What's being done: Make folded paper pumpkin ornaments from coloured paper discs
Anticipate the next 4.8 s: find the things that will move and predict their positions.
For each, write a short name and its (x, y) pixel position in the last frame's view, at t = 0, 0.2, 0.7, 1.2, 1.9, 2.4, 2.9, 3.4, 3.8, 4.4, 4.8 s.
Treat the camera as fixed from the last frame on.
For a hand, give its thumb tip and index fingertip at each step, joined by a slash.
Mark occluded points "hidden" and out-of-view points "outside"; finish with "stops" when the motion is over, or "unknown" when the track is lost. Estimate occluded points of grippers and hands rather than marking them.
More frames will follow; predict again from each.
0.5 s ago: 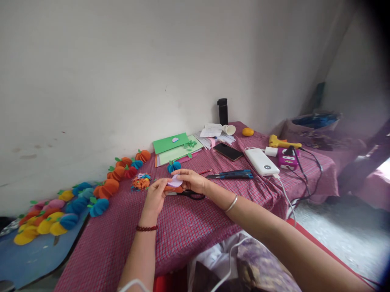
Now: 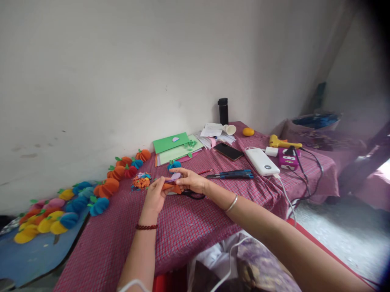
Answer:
left hand: (164, 177)/(169, 179) (165, 178)/(170, 180) (167, 178)/(170, 181) (173, 181)/(174, 182) (174, 181)/(175, 182) (170, 180)/(172, 181) (166, 179)/(170, 182) (175, 182)/(175, 176) (169, 178)/(171, 177) (176, 184)/(174, 179) (176, 183)/(174, 178)

